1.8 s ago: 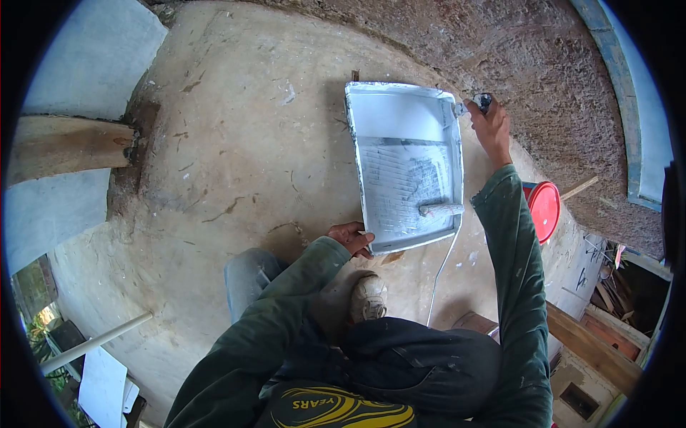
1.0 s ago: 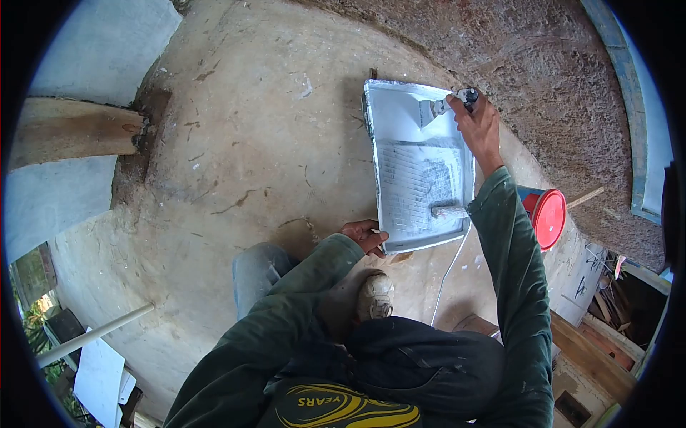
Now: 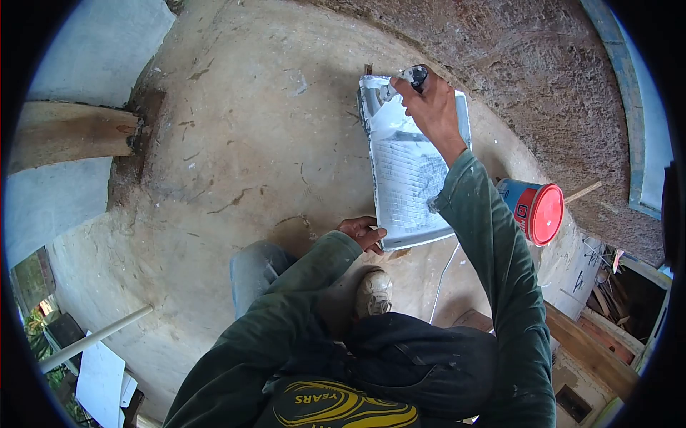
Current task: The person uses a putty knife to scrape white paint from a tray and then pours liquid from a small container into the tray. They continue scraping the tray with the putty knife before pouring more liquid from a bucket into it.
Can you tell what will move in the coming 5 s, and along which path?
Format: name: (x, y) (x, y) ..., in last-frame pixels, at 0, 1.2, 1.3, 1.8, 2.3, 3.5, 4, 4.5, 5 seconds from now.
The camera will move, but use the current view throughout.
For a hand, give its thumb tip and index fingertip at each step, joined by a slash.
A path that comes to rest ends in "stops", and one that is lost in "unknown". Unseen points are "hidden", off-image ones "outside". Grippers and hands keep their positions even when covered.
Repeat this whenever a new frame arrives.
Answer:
paint-covered putty knife: (392, 90) (468, 105) (463, 103) (434, 97) (410, 93) (409, 85) (419, 96) (442, 102) (483, 106)
right hand: (400, 83)/(414, 90) (472, 102)/(481, 104) (466, 100)/(476, 104) (442, 91)/(452, 98) (417, 86)/(429, 95) (415, 79)/(426, 87) (428, 89)/(438, 96) (454, 94)/(461, 102) (488, 101)/(497, 104)

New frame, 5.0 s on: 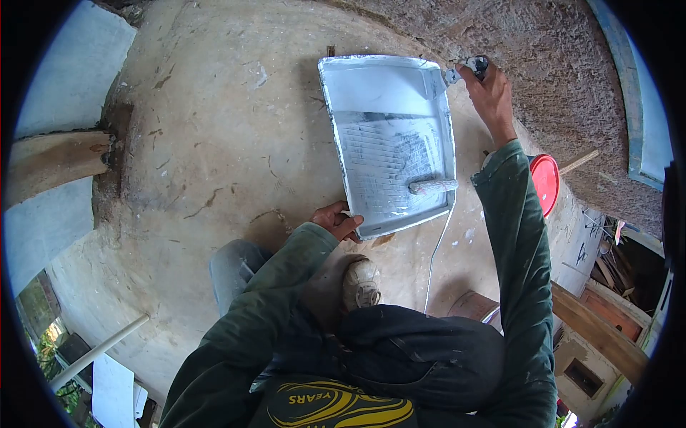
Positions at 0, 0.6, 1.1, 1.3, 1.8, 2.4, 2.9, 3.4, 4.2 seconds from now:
paint-covered putty knife: (457, 74) (442, 76) (434, 84) (422, 83) (399, 83) (381, 80) (386, 74) (427, 72) (456, 83)
right hand: (461, 68)/(473, 70) (450, 71)/(458, 79) (457, 80)/(456, 86) (445, 79)/(443, 84) (423, 77)/(420, 83) (405, 72)/(399, 79) (408, 67)/(401, 75) (450, 62)/(451, 79) (474, 74)/(475, 78)

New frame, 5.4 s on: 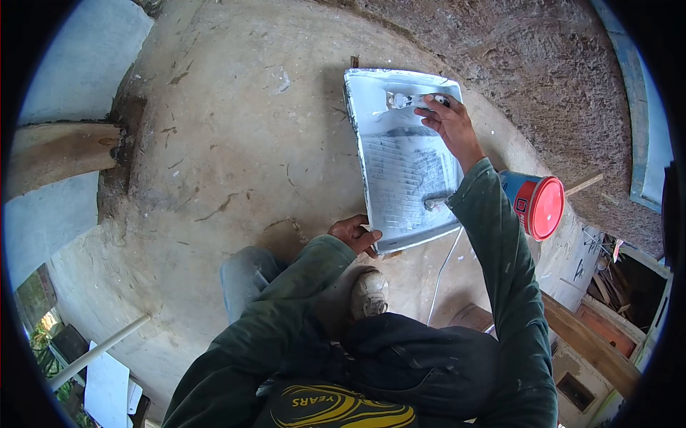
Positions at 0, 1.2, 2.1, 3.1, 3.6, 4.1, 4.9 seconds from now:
paint-covered putty knife: (407, 101) (474, 102) (460, 112) (415, 104) (450, 99) (478, 100) (444, 103)
right hand: (430, 97)/(427, 98) (489, 95)/(493, 93) (482, 107)/(479, 109) (440, 102)/(435, 101) (475, 94)/(478, 89) (495, 95)/(505, 90) (467, 100)/(464, 100)

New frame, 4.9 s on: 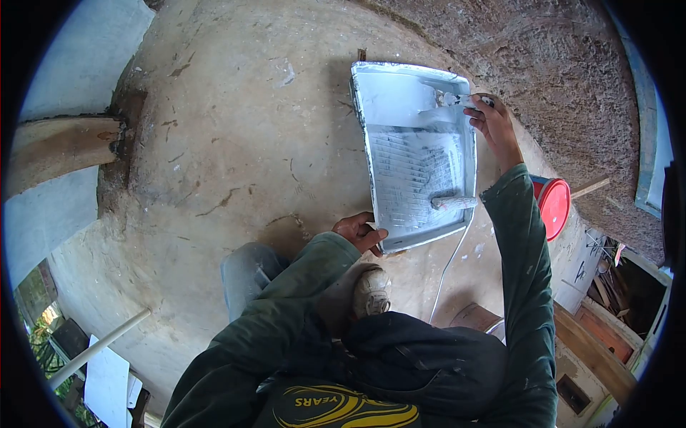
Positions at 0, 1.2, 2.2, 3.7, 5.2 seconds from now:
paint-covered putty knife: (453, 100) (421, 92) (456, 88) (479, 102) (415, 94)
right hand: (477, 97)/(474, 97) (445, 89)/(440, 88) (479, 84)/(488, 77) (500, 98)/(500, 99) (440, 88)/(436, 88)

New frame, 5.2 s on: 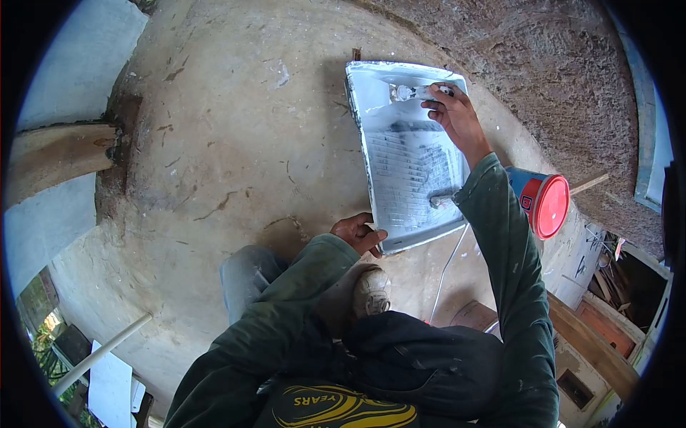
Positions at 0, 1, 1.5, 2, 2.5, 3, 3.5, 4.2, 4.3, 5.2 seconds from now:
paint-covered putty knife: (411, 93) (418, 88) (456, 86) (480, 94) (477, 103) (433, 96) (412, 94) (415, 88) (418, 87) (483, 95)
right hand: (436, 86)/(432, 87) (447, 82)/(443, 83) (476, 78)/(484, 74) (489, 89)/(501, 80) (497, 98)/(498, 98) (457, 91)/(455, 91) (435, 89)/(433, 88) (445, 82)/(441, 82) (449, 80)/(446, 80) (500, 88)/(506, 86)

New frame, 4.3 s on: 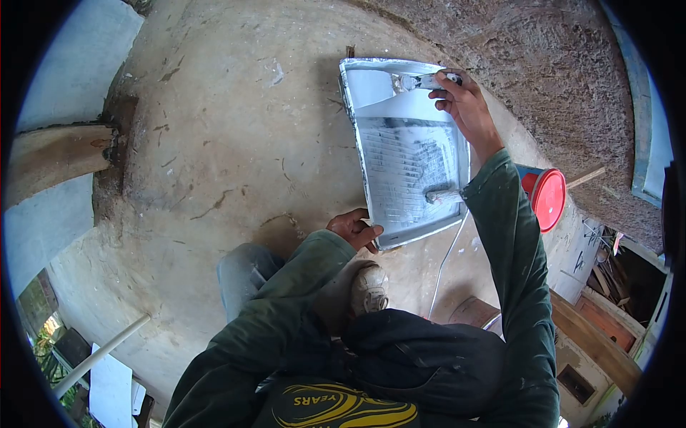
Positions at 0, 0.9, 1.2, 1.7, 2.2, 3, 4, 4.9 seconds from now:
paint-covered putty knife: (412, 82) (477, 90) (466, 93) (429, 91) (401, 88) (405, 81) (468, 106) (417, 91)
left hand: (380, 229)/(377, 221) (381, 228)/(379, 219) (381, 227)/(379, 220) (379, 229)/(376, 221) (355, 224)/(356, 218) (354, 211)/(351, 213) (359, 205)/(359, 197) (361, 206)/(361, 198)
right hand: (443, 75)/(439, 75) (494, 83)/(500, 81) (487, 87)/(489, 87) (451, 85)/(450, 85) (420, 87)/(425, 86) (421, 92)/(424, 75) (481, 114)/(483, 102) (427, 99)/(429, 86)

